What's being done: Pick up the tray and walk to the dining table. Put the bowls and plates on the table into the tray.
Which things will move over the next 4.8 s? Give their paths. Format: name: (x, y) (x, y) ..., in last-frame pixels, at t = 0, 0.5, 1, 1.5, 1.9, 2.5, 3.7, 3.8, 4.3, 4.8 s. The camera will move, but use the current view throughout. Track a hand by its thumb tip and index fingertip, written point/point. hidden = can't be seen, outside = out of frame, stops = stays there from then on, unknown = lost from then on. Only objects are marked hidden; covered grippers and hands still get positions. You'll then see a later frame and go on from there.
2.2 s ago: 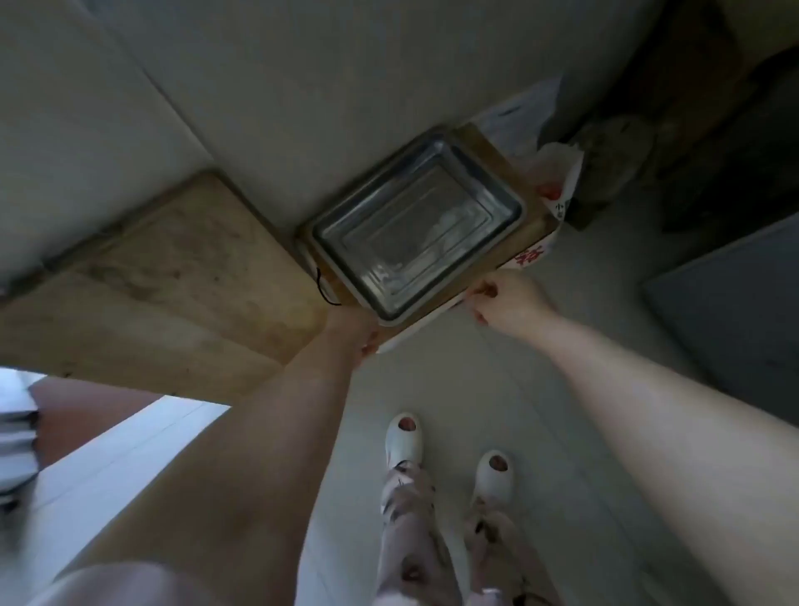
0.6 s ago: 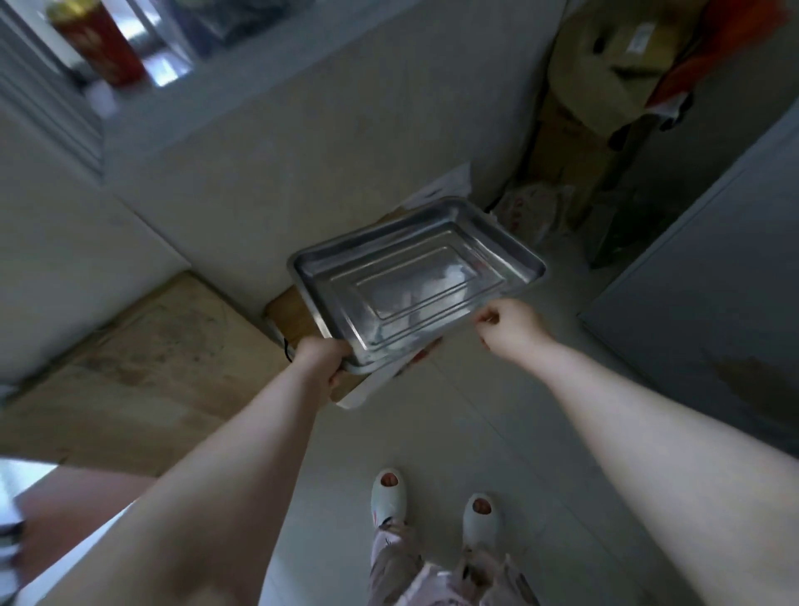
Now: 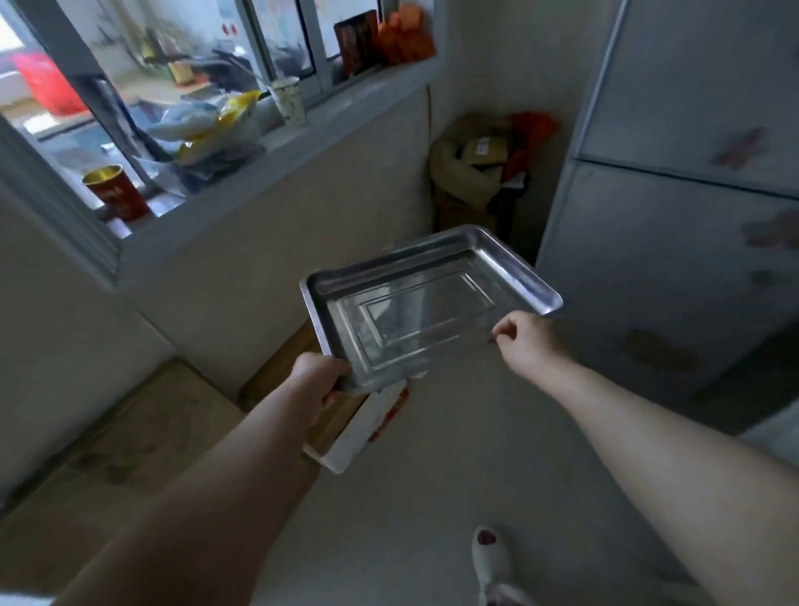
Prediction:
rectangular metal tray: (427, 307) (623, 433) outside hidden hidden hidden hidden hidden hidden hidden
left hand: (349, 372)/(347, 376) (439, 428)/(434, 428) outside unknown
right hand: (499, 332)/(491, 334) outside unknown

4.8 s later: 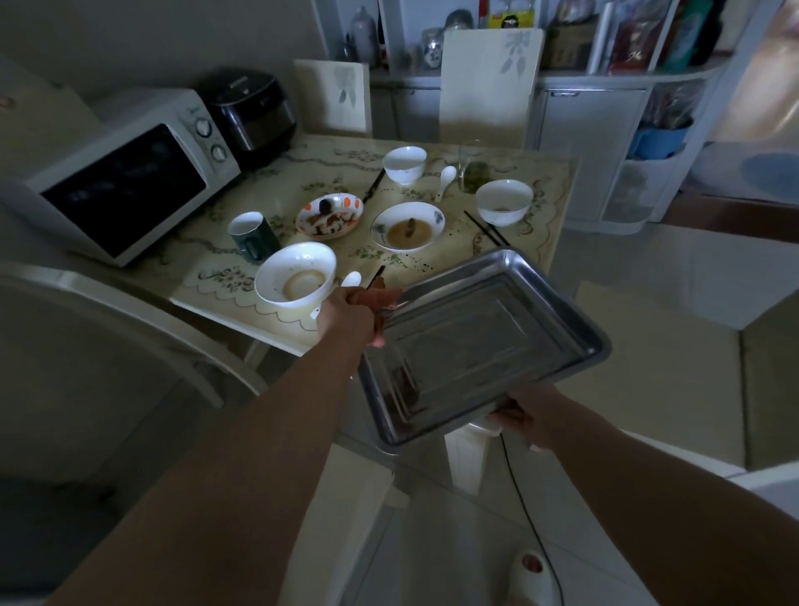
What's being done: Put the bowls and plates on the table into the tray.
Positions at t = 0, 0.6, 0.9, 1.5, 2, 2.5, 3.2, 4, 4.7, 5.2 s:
rectangular metal tray: (472, 345) (468, 361) stops
crumpled pink cloth: (376, 304) (366, 288) (267, 275) (203, 287) (210, 259) stops
white dish with blue pattern: (408, 227) (408, 227) (408, 227) (408, 227) (408, 227) (408, 227) (408, 227) (408, 227) (425, 227) (473, 272)
left hand: (361, 317)/(371, 297) (364, 302)/(376, 280) (257, 280)/(277, 266) (194, 274)/(198, 271) (195, 262)/(197, 260) (246, 246)/(248, 244) (386, 251)/(393, 252) (387, 245)/(390, 248) (391, 240)/(397, 244) (434, 281)/(446, 279)
right hand: (493, 385)/(492, 390) (458, 310)/(455, 318) (361, 271)/(353, 278) (269, 252)/(266, 257) (278, 255)/(265, 250) (333, 250)/(324, 249) (474, 285)/(465, 280) (458, 251)/(451, 252) (497, 243)/(489, 241) (548, 266)/(549, 264)

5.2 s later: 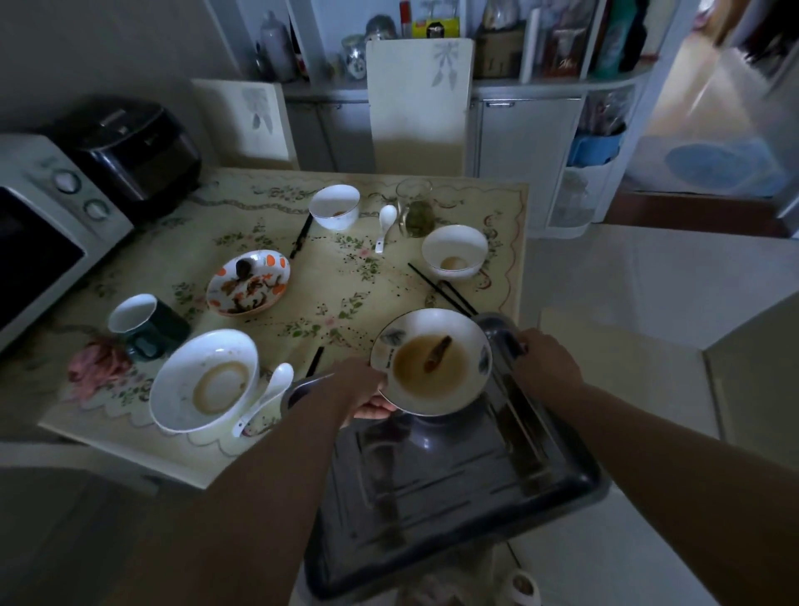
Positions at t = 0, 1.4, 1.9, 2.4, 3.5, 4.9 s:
white dish with blue pattern: (431, 362) (469, 402) (469, 402) (469, 402) (469, 402) hidden
orange-patterned plate: (248, 282) (248, 282) (248, 282) (259, 276) (445, 374) (466, 396)
left hand: (383, 386)/(398, 384) (298, 340)/(301, 339) (249, 296)/(258, 290) (264, 294)/(269, 297) (395, 388)/(414, 394) (256, 403)/(269, 420)
right hand: (520, 354)/(519, 346) (416, 347)/(405, 343) (345, 328)/(340, 326) (350, 337)/(350, 325) (510, 347)/(508, 363) (404, 368)/(394, 373)

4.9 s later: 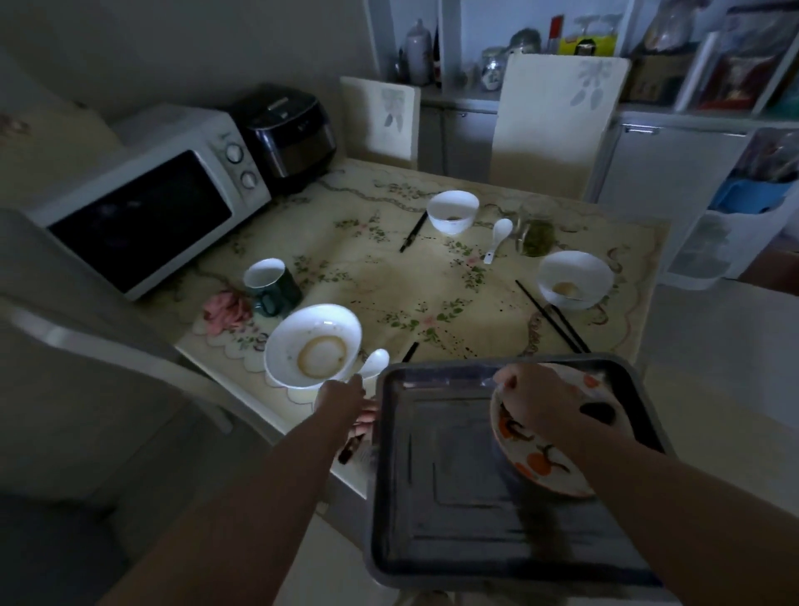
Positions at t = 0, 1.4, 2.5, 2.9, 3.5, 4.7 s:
large white bowl: (313, 345) (432, 401) (434, 430) stops
small white bowl: (452, 212) (452, 212) (452, 212) (452, 212) (453, 210) (480, 263)
left hand: (358, 379)/(369, 398) (378, 416)/(389, 412) (414, 356)/(416, 371) (440, 265)/(442, 277) (447, 224)/(455, 224) (456, 278)/(466, 287)
right hand: (506, 384)/(494, 387) (501, 384)/(494, 387) (541, 382)/(534, 382) (534, 316)/(523, 318) (486, 294)/(479, 290) (579, 300)/(574, 309)

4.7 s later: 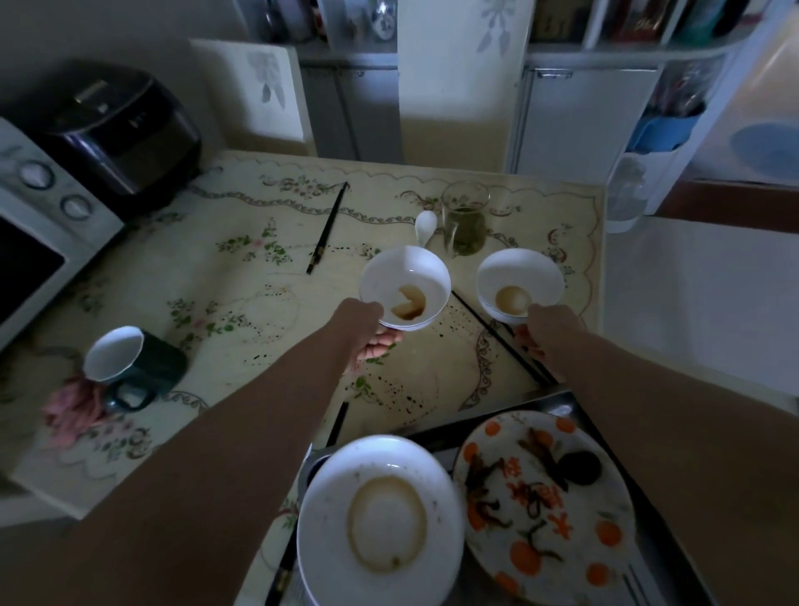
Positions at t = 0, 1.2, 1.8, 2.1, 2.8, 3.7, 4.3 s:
small white bowl: (404, 287) (369, 496) (373, 505) (384, 510) stops
small white bowl: (519, 285) (435, 385) (401, 448) (375, 477) (376, 492) (382, 505) (382, 505)
pair of black chopsticks: (312, 487) (312, 487) (312, 487) (312, 487) (312, 487) (320, 429) (394, 341)
left hand: (376, 318)/(391, 328) (308, 557)/(318, 552) (331, 557)/(331, 588) (258, 546)/(272, 576) (236, 557)/(242, 555) (275, 517)/(261, 498) (357, 397)/(357, 389)
right hand: (529, 315)/(523, 321) (480, 414)/(479, 437) (458, 470)/(456, 496) (429, 492)/(432, 527) (409, 486)/(431, 483) (404, 395)/(391, 397) (538, 358)/(535, 355)

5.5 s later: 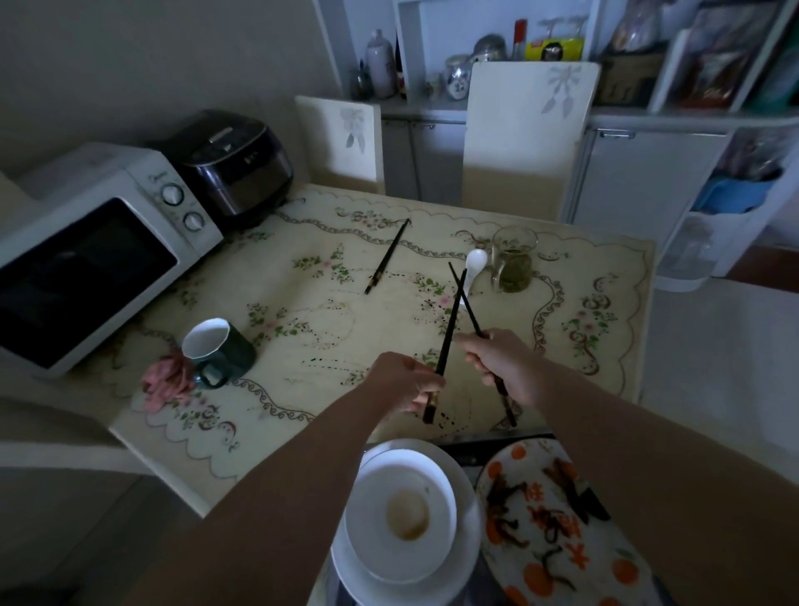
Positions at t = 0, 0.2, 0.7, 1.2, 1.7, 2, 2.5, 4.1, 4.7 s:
pair of black chopsticks: (446, 346) (456, 358) (433, 321) (417, 298) (432, 313) (458, 340) (495, 369) (548, 355) (703, 602)
pair of black chopsticks: (483, 344) (471, 359) (453, 330) (440, 316) (452, 331) (471, 349) (494, 356) (550, 360) (639, 512)
pair of black chopsticks: (387, 256) (387, 256) (387, 256) (386, 254) (402, 299) (392, 332) (468, 370) (547, 362) (636, 509)
white ceramic spoon: (472, 271) (472, 271) (472, 271) (472, 271) (472, 271) (472, 271) (472, 271) (457, 290) (536, 474)
left hand: (444, 387)/(438, 383) (456, 397)/(449, 389) (371, 316)/(369, 318) (384, 281)/(369, 279) (387, 331)/(377, 327) (389, 362)/(386, 363) (463, 412)/(468, 416) (463, 315)/(447, 317) (516, 517)/(513, 529)
right hand: (455, 337)/(461, 354) (443, 348)/(447, 366) (441, 325)/(435, 330) (430, 311)/(423, 314) (438, 325)/(432, 327) (461, 346)/(451, 347) (459, 349)/(463, 371) (530, 361)/(530, 361) (633, 513)/(618, 500)

